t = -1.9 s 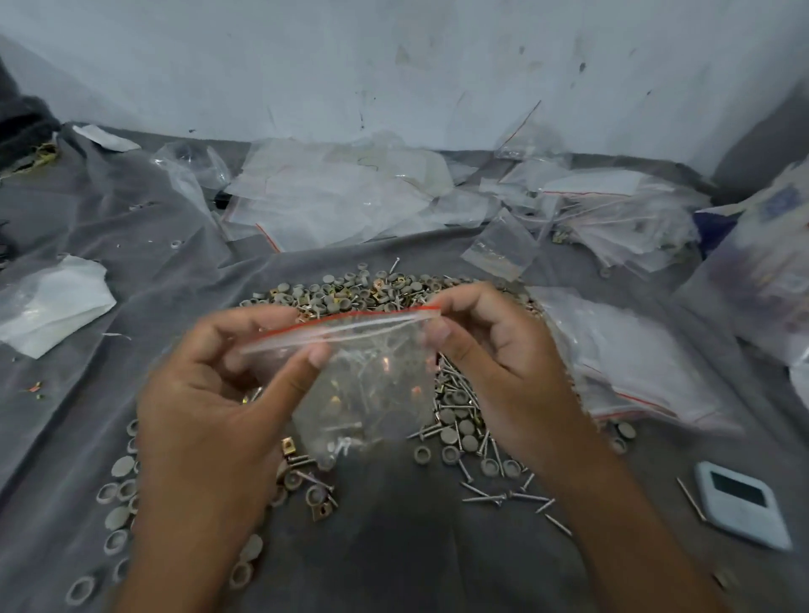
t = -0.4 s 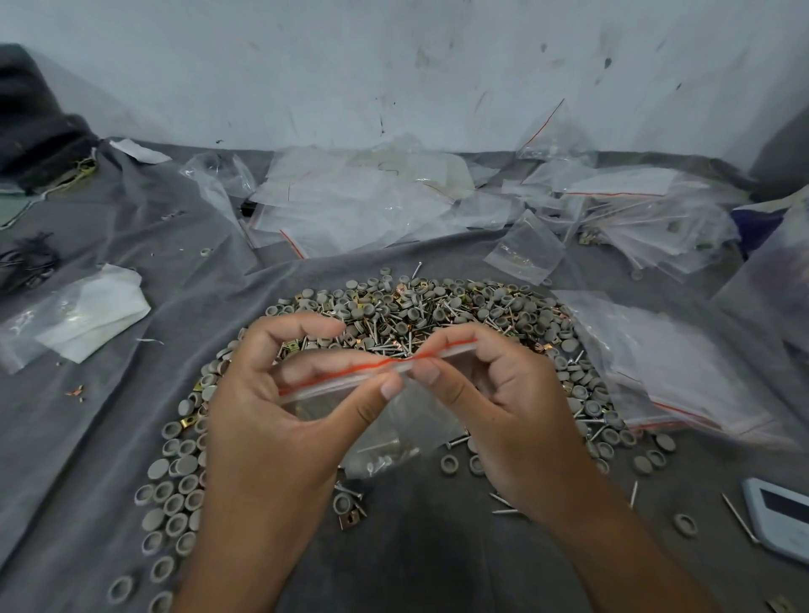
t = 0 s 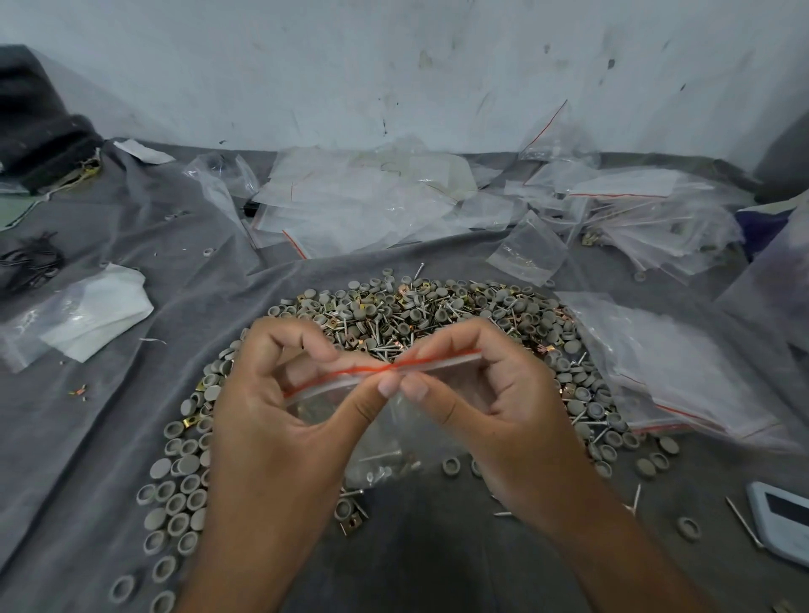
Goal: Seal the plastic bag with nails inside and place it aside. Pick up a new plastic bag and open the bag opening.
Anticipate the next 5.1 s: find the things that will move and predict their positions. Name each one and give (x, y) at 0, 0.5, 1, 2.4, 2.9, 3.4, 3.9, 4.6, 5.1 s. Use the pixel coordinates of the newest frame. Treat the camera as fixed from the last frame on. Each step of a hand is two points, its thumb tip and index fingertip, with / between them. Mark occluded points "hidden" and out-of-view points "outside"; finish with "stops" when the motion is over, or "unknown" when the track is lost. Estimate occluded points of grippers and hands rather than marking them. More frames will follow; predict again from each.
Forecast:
clear zip bag with red seal: (392, 423) (407, 409) (422, 395) (652, 72) hidden hidden hidden hidden hidden
clear zip bag with red seal: hidden hidden hidden hidden hidden (717, 377) (701, 354) (383, 361) (388, 357)
left hand: (412, 373)/(334, 346) (385, 370)/(319, 355) (380, 371)/(312, 351) (360, 352)/(334, 308) (345, 348)/(329, 310) (358, 357)/(342, 314) (385, 367)/(373, 326) (399, 380)/(389, 390) (430, 375)/(406, 366)
right hand: (409, 376)/(413, 358) (432, 363)/(460, 318) (448, 346)/(490, 311) (671, 63)/(680, 43) (657, 360)/(657, 319) (751, 399)/(723, 353) (677, 354)/(667, 309) (406, 384)/(396, 347) (405, 382)/(408, 363)

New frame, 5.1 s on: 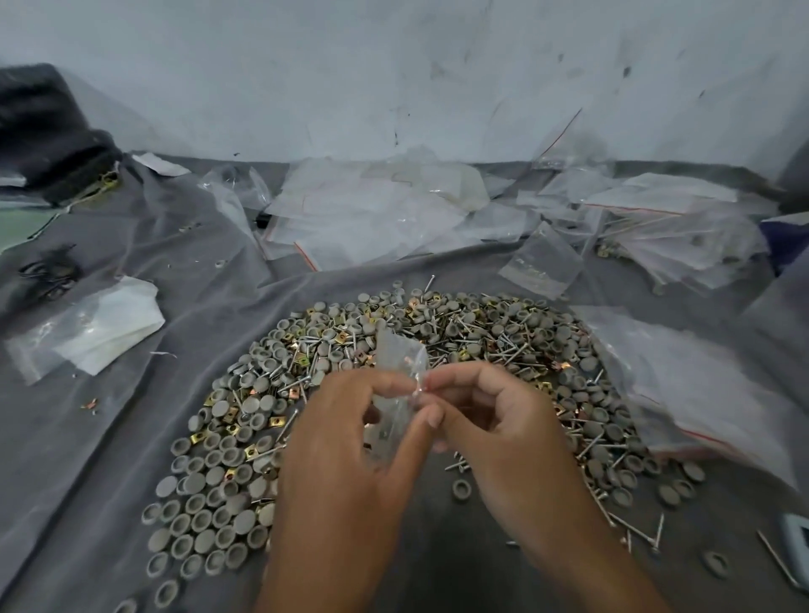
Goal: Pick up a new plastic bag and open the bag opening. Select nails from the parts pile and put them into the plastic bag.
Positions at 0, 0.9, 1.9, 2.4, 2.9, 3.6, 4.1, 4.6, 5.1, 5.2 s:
clear zip bag with red seal: (398, 379) (400, 380) (399, 394) (404, 399) (398, 410) (402, 405) (403, 405) (402, 405) (396, 406) (393, 407)
gray plastic cap: hidden hidden (576, 383) (573, 353) (406, 417) hidden hidden hidden hidden hidden
left hand: (442, 400)/(418, 390) (362, 377)/(346, 385) (421, 426)/(407, 372) (430, 430)/(413, 375) (438, 431)/(420, 395) (428, 434)/(411, 384) (432, 435)/(416, 382) (432, 434)/(415, 377) (432, 436)/(416, 381) (430, 437)/(417, 386)
right hand: (416, 405)/(419, 386) (442, 400)/(463, 397) (578, 394)/(575, 388) (567, 351)/(571, 349) (418, 412)/(411, 399) (578, 393)/(564, 364) (597, 358)/(583, 368) (550, 371)/(556, 366) (407, 421)/(410, 406) (404, 416)/(408, 397)

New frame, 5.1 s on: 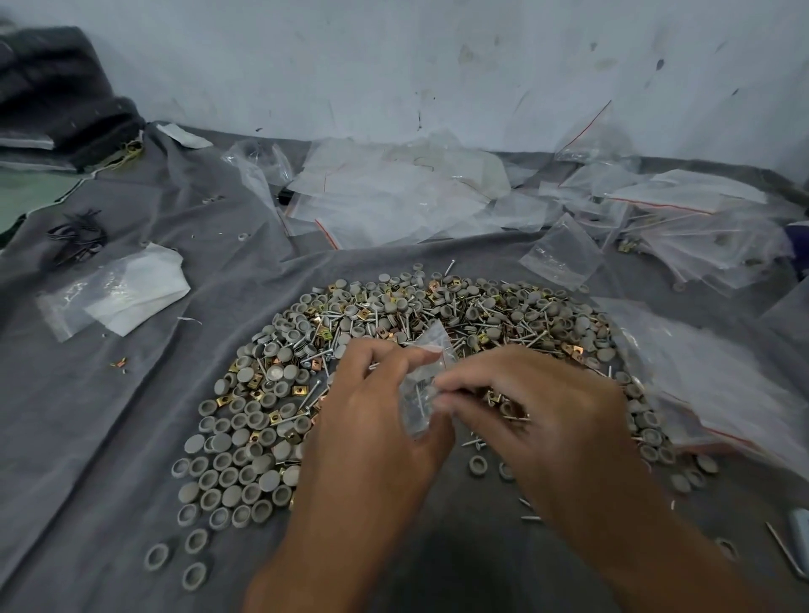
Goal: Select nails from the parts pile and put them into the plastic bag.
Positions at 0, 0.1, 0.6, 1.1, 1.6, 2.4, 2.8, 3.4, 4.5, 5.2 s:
right hand: (439, 389)/(443, 377) (435, 387)/(439, 368) (432, 387)/(430, 371) (571, 375)/(569, 373) (571, 375)/(581, 379) (427, 397)/(432, 389) (470, 360)/(477, 364) (491, 451)/(488, 426) (559, 359)/(556, 355) (540, 338)/(532, 330)

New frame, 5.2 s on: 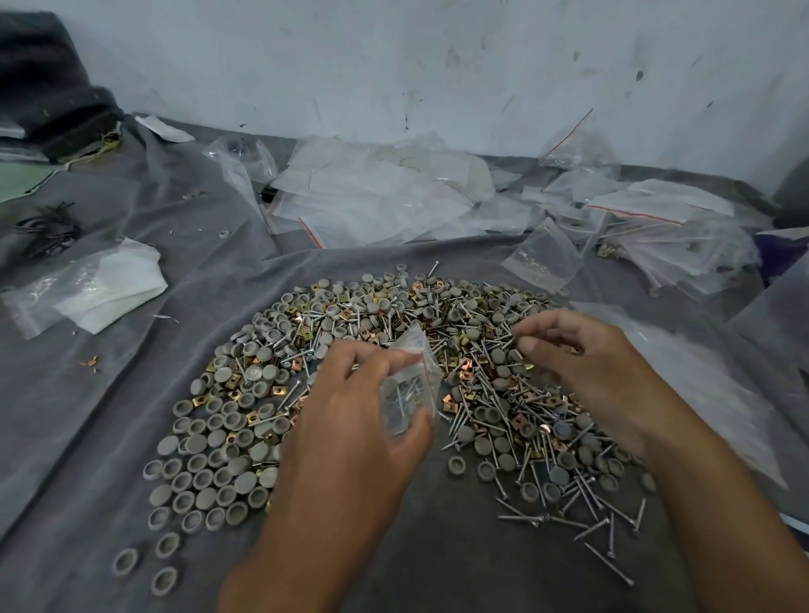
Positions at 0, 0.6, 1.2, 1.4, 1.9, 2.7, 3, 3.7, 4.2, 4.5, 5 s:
clear zip bag with red seal: (411, 380) (399, 387) (362, 363) (380, 377) (406, 394) (364, 373) (355, 368) (358, 370) (364, 371) (377, 381) (386, 381)
left hand: (436, 411)/(423, 360) (442, 415)/(433, 370) (387, 369)/(378, 318) (404, 382)/(398, 335) (436, 408)/(427, 355) (394, 384)/(380, 336) (382, 380)/(370, 332) (388, 379)/(373, 328) (386, 377)/(382, 334) (409, 374)/(411, 349) (406, 364)/(415, 360)
right hand: (518, 340)/(510, 331) (401, 390)/(416, 373) (440, 394)/(431, 381) (438, 395)/(435, 384) (454, 364)/(451, 353) (471, 330)/(475, 323) (423, 394)/(421, 380) (403, 405)/(402, 389) (417, 375)/(422, 369) (422, 368)/(413, 354) (434, 362)/(427, 340)

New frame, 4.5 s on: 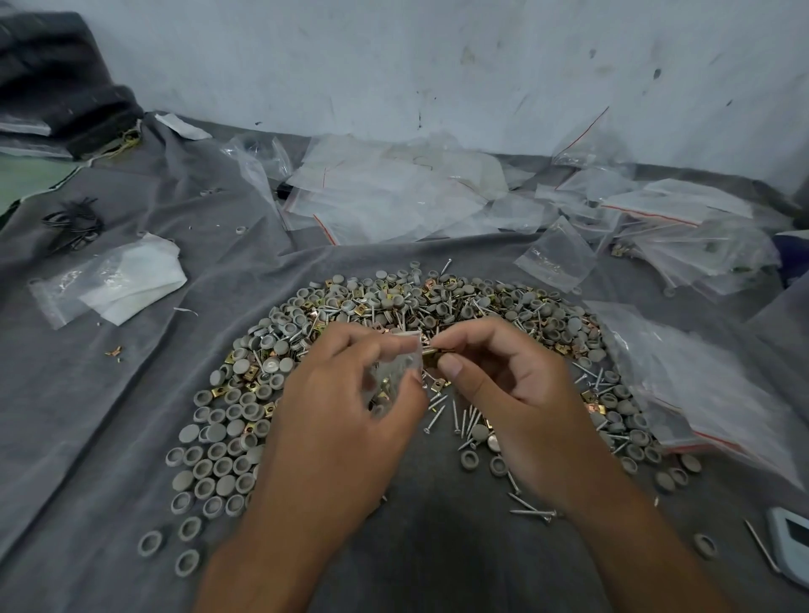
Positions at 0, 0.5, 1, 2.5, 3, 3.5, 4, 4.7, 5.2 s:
clear zip bag with red seal: (397, 373) (406, 373) (401, 387) (421, 387) (409, 370) (397, 365) (412, 376) (420, 388) (373, 351)
small brass clip: (431, 356) (436, 351) (454, 345) hidden hidden hidden hidden hidden hidden
gray plastic cap: hidden hidden hidden hidden (497, 445) (495, 396) (492, 327) hidden hidden
left hand: (428, 366)/(430, 343) (426, 357)/(433, 353) (442, 379)/(435, 377) (446, 405)/(445, 355) (429, 382)/(429, 326) (420, 375)/(419, 318) (437, 397)/(435, 340) (437, 409)/(441, 360) (375, 354)/(399, 304)
right hand: (440, 362)/(433, 347) (452, 355)/(446, 333) (466, 351)/(457, 338) (465, 354)/(484, 349) (489, 440)/(505, 435) (448, 404)/(477, 405) (493, 327)/(480, 342) (412, 387)/(423, 356) (434, 412)/(425, 397)

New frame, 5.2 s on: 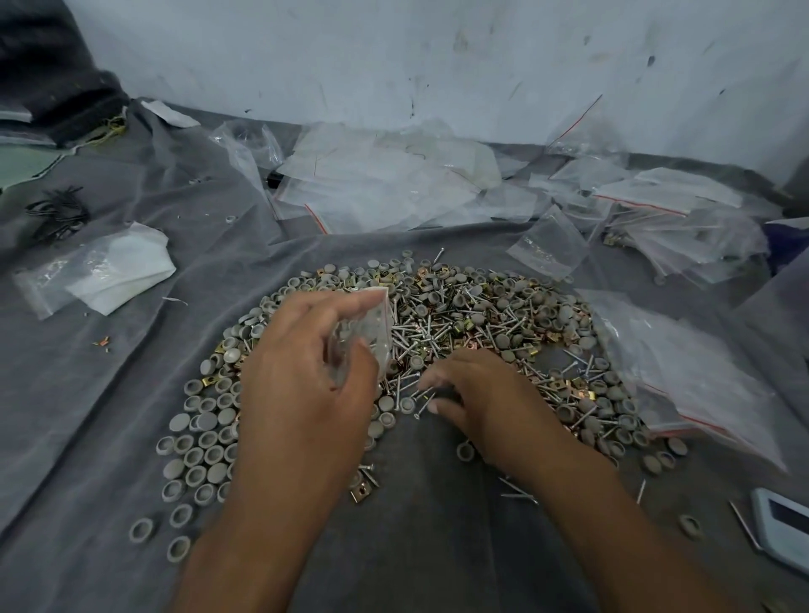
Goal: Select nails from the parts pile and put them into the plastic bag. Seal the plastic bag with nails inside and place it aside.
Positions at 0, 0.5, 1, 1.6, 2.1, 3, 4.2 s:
clear zip bag with red seal: (362, 336) (368, 341) (371, 346) (399, 371) (345, 334) (391, 362) (447, 358)
left hand: (364, 340)/(387, 289) (382, 348)/(392, 293) (391, 354)/(392, 298) (419, 383)/(416, 337) (377, 344)/(363, 286) (415, 377)/(407, 326) (420, 357)/(400, 324)
right hand: (426, 399)/(416, 384) (418, 408)/(415, 401) (433, 393)/(428, 391) (408, 359)/(403, 336) (410, 377)/(398, 364) (447, 319)/(432, 313) (494, 309)/(472, 316)

